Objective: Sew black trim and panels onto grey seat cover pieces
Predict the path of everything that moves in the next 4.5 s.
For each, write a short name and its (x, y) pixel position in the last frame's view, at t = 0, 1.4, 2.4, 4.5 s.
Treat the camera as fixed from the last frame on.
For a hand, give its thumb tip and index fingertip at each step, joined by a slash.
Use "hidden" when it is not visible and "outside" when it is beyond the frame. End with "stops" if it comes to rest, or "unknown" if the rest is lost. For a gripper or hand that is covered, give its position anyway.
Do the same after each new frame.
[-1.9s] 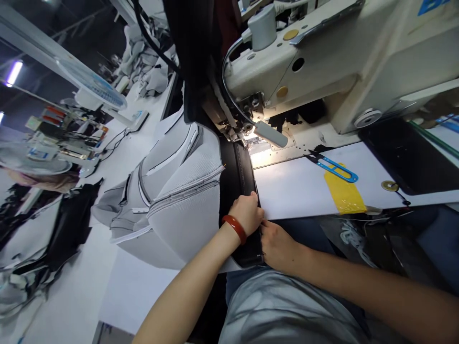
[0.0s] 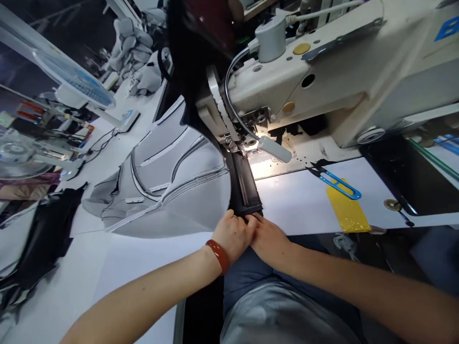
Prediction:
grey and black seat cover: (174, 180) (185, 180) (176, 154) (156, 162)
left hand: (243, 224)/(242, 221) (245, 211)/(254, 203) (237, 179)/(246, 175) (311, 255)/(298, 209)
right hand: (247, 236)/(239, 231) (240, 236)/(234, 232) (233, 195)/(232, 198) outside/(298, 342)

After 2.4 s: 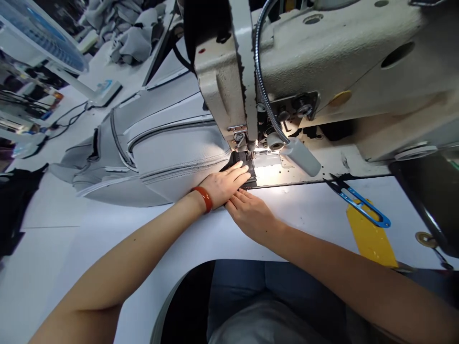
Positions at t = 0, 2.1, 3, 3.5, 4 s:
grey and black seat cover: (159, 148) (122, 159) (140, 140) (165, 142) (160, 146)
small black trim piece with pale backing: hidden (334, 301) (211, 167) (235, 174) (231, 173)
left hand: (237, 183)/(248, 179) (351, 323)/(320, 239) (238, 180)/(238, 185) (241, 185)/(251, 181) (242, 183)/(249, 178)
right hand: (232, 204)/(230, 207) outside (225, 209)/(220, 206) (226, 212)/(223, 215) (230, 213)/(226, 219)

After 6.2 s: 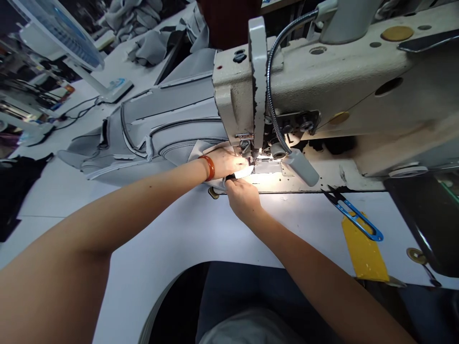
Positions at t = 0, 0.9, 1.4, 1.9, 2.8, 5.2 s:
grey and black seat cover: (158, 129) (154, 128) (111, 200) (110, 196) (128, 186) (141, 180)
small black trim piece with pale backing: (231, 166) (226, 159) (230, 157) (226, 152) (226, 153) (228, 172)
right hand: (232, 188)/(229, 191) (230, 189)/(226, 194) (234, 199)/(233, 195) (245, 197)/(238, 195) (244, 194)/(245, 184) (251, 178)/(247, 184)

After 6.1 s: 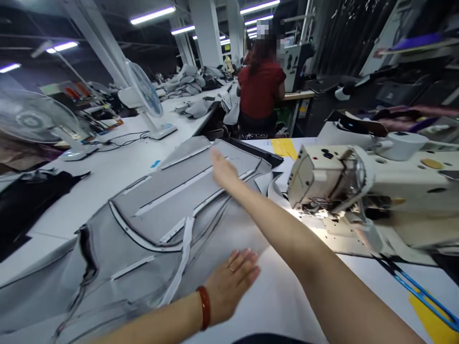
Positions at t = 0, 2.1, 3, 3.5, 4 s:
grey and black seat cover: (161, 225) (195, 265) (224, 241) (224, 238) (222, 241)
small black trim piece with pale backing: (280, 191) (276, 227) (290, 219) stops
left hand: (239, 291)/(257, 270) (286, 227)/(287, 225) (299, 227)/(294, 230) (293, 226)/(292, 227) (295, 223)/(293, 225)
right hand: (224, 173)/(216, 156) (296, 280)/(281, 276) (300, 256)/(295, 261) (303, 251)/(291, 245) (302, 256)/(289, 249)

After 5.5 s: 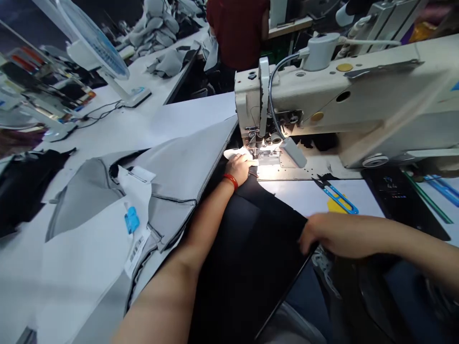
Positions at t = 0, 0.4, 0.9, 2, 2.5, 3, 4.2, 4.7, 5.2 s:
grey and black seat cover: (171, 220) (176, 211) (179, 199) (185, 199) (190, 195) (187, 190) (189, 178) (193, 166) (193, 164)
small black trim piece with pale backing: (235, 154) (236, 151) (234, 153) (246, 159) (247, 157) (245, 157) (222, 187) (216, 182) (226, 166)
right hand: (295, 215)/(290, 225) (257, 189)/(252, 175) (259, 177)/(255, 167) (271, 182)/(261, 171) (273, 175)/(261, 169) (272, 176)/(263, 170) unknown

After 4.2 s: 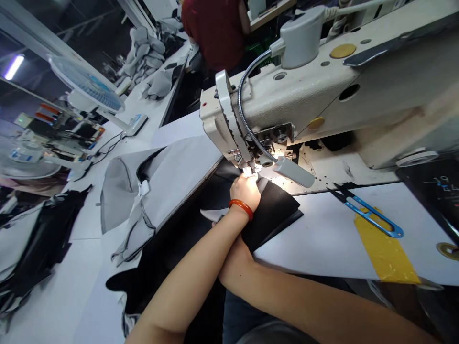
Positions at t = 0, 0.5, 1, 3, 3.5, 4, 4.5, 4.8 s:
grey and black seat cover: (183, 210) (185, 196) (186, 193) (190, 175) (189, 174) (187, 173) (185, 172) (185, 170)
small black trim piece with pale backing: (221, 212) (214, 207) (223, 187) (227, 186) (242, 183) (245, 184) (249, 185) (249, 184)
left hand: (252, 182)/(257, 179) (248, 181)/(255, 179) (250, 187)/(255, 188) (247, 185)/(255, 185) (247, 183)/(250, 186) unknown

